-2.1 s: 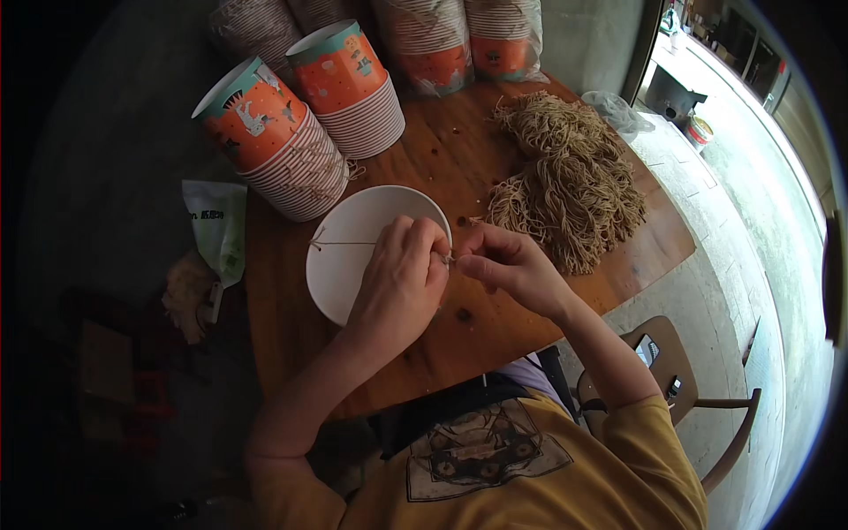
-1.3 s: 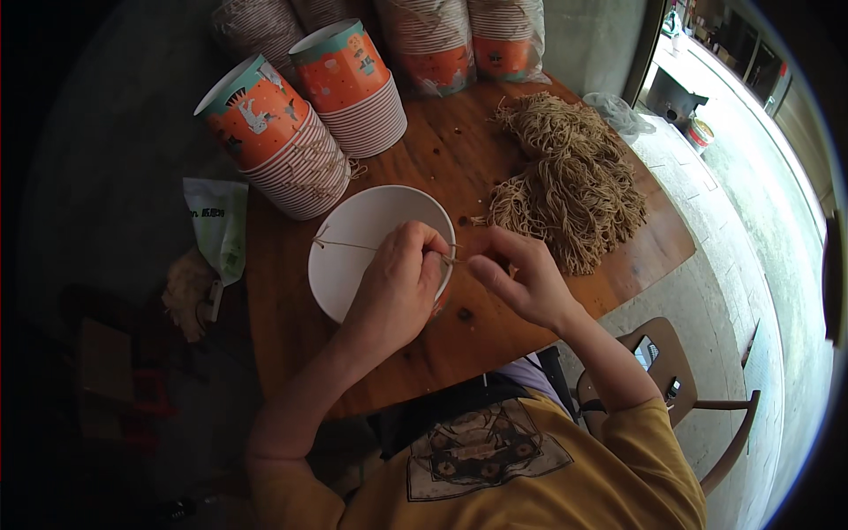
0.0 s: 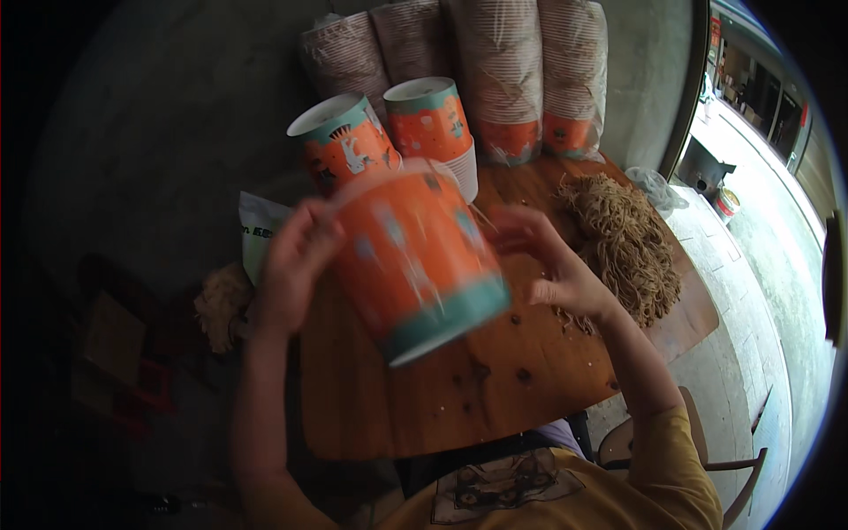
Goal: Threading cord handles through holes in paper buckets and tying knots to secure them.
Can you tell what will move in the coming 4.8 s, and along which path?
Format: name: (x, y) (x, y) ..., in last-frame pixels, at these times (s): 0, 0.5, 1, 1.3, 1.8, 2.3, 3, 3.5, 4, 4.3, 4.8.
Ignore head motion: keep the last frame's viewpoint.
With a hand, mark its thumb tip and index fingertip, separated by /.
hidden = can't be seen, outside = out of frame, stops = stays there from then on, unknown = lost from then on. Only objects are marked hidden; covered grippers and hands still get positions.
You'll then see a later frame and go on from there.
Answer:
orange paper bucket with teal band: (415, 261) (316, 117) (339, 148) stops
orange paper bucket with teal band: (428, 121) (428, 121) (428, 121) (432, 123) (453, 78) (457, 237) (465, 303) (463, 297) (465, 298) (464, 298) (477, 309)
tan twine cord: hidden hidden hidden hidden hidden hidden (554, 282) (568, 287) (553, 294) (560, 292) (515, 307)
left hand: (334, 223)/(340, 221) (261, 120)/(268, 100) (323, 184)/(304, 164) (329, 195)/(308, 177) (337, 232)/(330, 214) (383, 224)/(391, 205) (430, 275)/(433, 288) (429, 296)/(444, 277) (445, 310)/(456, 275) (454, 318)/(468, 286) (504, 310)/(509, 313)
right hand: (508, 301)/(495, 221) (347, 92)/(358, 76) (404, 112)/(412, 79) (422, 121)/(431, 95) (473, 74)/(476, 41) (584, 241)/(580, 220) (559, 279)/(558, 274) (492, 313)/(500, 308) (472, 318)/(486, 310) (480, 318)/(495, 309) (524, 315)/(536, 306)

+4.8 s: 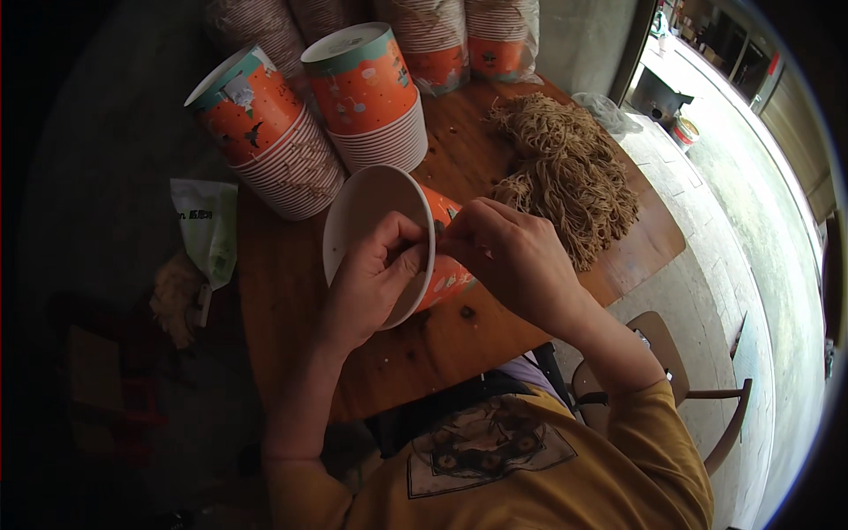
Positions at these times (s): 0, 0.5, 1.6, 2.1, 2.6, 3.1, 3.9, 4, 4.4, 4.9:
orange paper bucket with teal band: (395, 246) (402, 259) (340, 286) (346, 287) (350, 272) (345, 273) (349, 270) (346, 276) (348, 273) (354, 269)
tan twine cord: (439, 238) (456, 249) (479, 257) (478, 267) (475, 263) (469, 260) (488, 293) (487, 284) (411, 279) (421, 242)
left hand: (425, 243)/(433, 246) (437, 242)/(447, 241) (395, 280)/(386, 277) (381, 265)/(389, 261) (362, 275)/(366, 273) (380, 278)/(384, 303) (377, 257)/(385, 269) (382, 262)/(388, 273) (399, 269)/(412, 269) (414, 253)/(425, 257)
right hand: (451, 246)/(464, 234) (464, 257)/(464, 244) (409, 305)/(416, 287) (418, 315)/(410, 285) (421, 307)/(413, 284) (414, 308)/(407, 285) (433, 336)/(433, 318) (421, 338)/(421, 325) (384, 263)/(389, 248) (435, 265)/(444, 254)

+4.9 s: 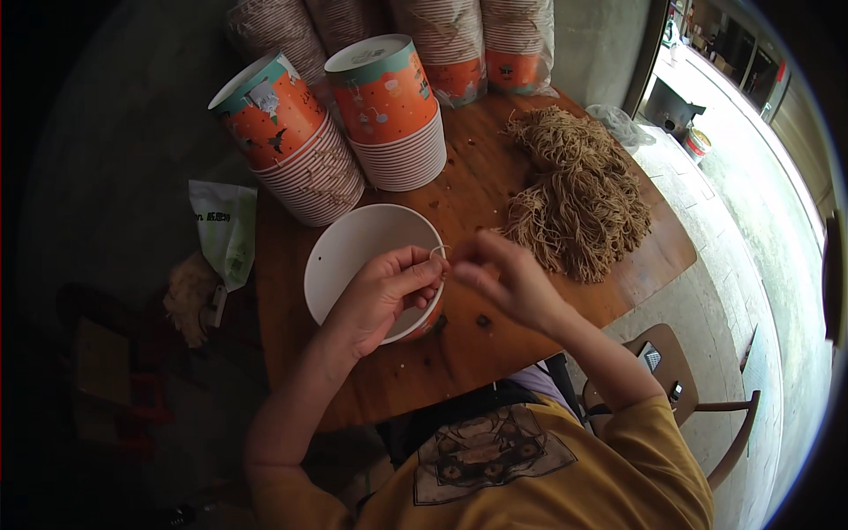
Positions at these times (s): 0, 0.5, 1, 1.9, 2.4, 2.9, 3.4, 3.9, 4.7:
orange paper bucket with teal band: (375, 274) (387, 275) (389, 275) (388, 279) (386, 280) (387, 279) (392, 276) (384, 289) (385, 287)
tan twine cord: (441, 250) (452, 258) (455, 272) (453, 281) (444, 292) (441, 290) (458, 289) (451, 285) (452, 283)
left hand: (434, 261)/(444, 265) (437, 271)/(445, 268) (439, 285)/(434, 266) (444, 280)/(446, 275) (440, 293)/(439, 275) (437, 295)/(437, 269) (453, 299)/(457, 284) (446, 292)/(441, 285) (445, 293)/(448, 288)
right hand: (455, 273)/(463, 262) (438, 312)/(444, 294) (465, 274)/(470, 267) (458, 288)/(462, 274) (457, 289)/(461, 276) (455, 288)/(454, 281) (465, 280)/(465, 272) (466, 281)/(468, 276) (465, 282)/(467, 279)

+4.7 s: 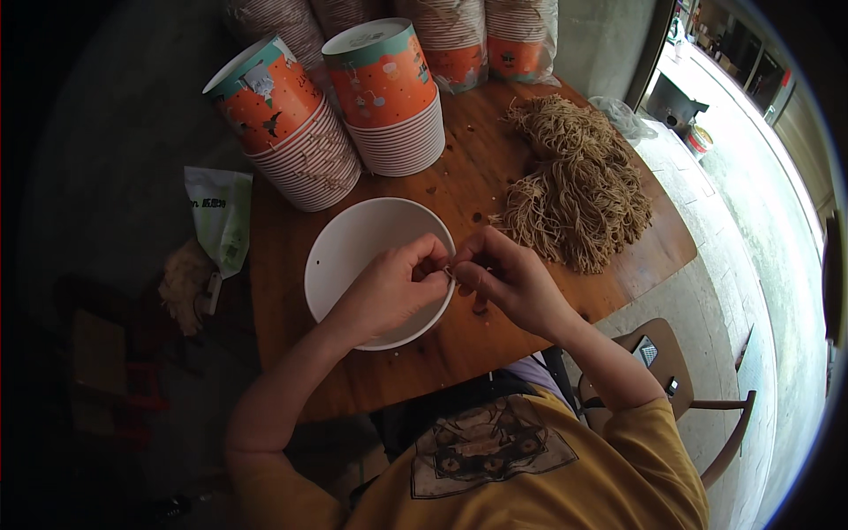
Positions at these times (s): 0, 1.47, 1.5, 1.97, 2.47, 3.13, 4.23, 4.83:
left hand: (442, 280)/(444, 275) (435, 292)/(431, 279) (434, 292)/(430, 279) (436, 282)/(437, 272) (444, 284)/(437, 276) (453, 278)/(455, 263) (445, 269)/(447, 246) (444, 263)/(447, 243)
right hand: (462, 270)/(465, 267) (462, 278)/(466, 277) (461, 278)/(465, 277) (457, 279)/(458, 278) (459, 280)/(456, 282) (466, 276)/(462, 279) (462, 283)/(465, 275) (463, 282)/(469, 270)

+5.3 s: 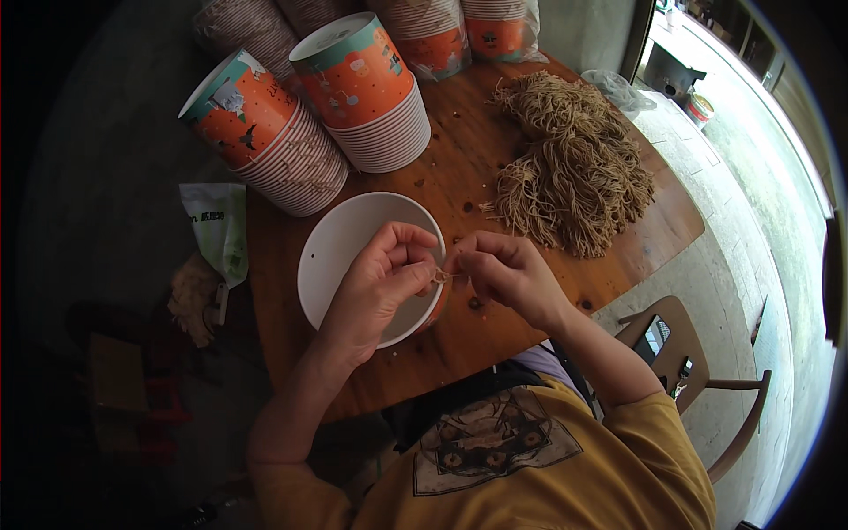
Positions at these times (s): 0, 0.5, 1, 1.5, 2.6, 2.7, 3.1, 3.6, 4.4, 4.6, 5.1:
orange paper bucket with teal band: (371, 270) (371, 271) (371, 273) (371, 271) (370, 269) (369, 269) (370, 264) (377, 240) (359, 258) (349, 255) (353, 253)
tan twine cord: (444, 276) (442, 274) (441, 271) (441, 278) (445, 274) (444, 275) (455, 272) (497, 262) (416, 232) (420, 220) (417, 225)
right hand: (458, 270)/(454, 271) (456, 258)/(452, 272) (449, 271)/(452, 269) (448, 275)/(451, 271) (462, 278)/(461, 278) (462, 278)/(461, 279) (473, 274)/(468, 268) (438, 328)/(433, 311) (585, 214)/(564, 197) (601, 206)/(580, 197) (515, 247)/(521, 247)

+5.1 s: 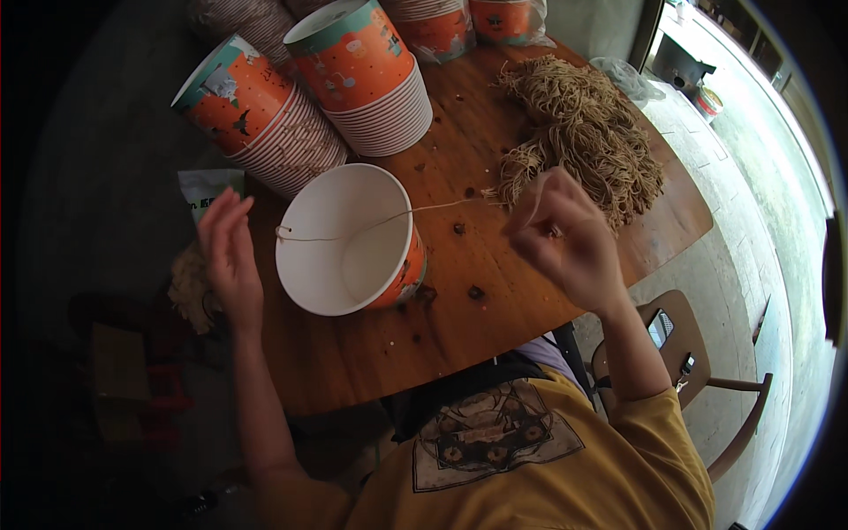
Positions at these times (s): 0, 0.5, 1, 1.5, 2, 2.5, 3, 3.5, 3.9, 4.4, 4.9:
orange paper bucket with teal band: (350, 240) (350, 240) (354, 238) (355, 238) (353, 237) (348, 235) (351, 233) (369, 233) stops
tan twine cord: (417, 211) (395, 237) (396, 232) (395, 232) (392, 222) (407, 196) (406, 206) (421, 207) (429, 203) (434, 206) (443, 222)
left hand: (246, 226)/(256, 202) (375, 277)/(383, 242) (388, 264)/(392, 240) (385, 261)/(392, 239) (391, 246)/(399, 240) (371, 220)/(374, 229) (420, 187)/(420, 196) (428, 213)/(442, 217) (434, 208)/(444, 210) (439, 214)/(446, 212) (441, 229)/(437, 214)
right hand: (521, 237)/(528, 237) (443, 266)/(438, 271) (433, 263)/(432, 250) (428, 258)/(429, 248) (422, 253)/(425, 246) (454, 252)/(460, 241) (427, 215)/(436, 201) (429, 190)/(435, 173) (442, 247)/(457, 234) (432, 259)/(439, 245) (454, 219)/(441, 200)

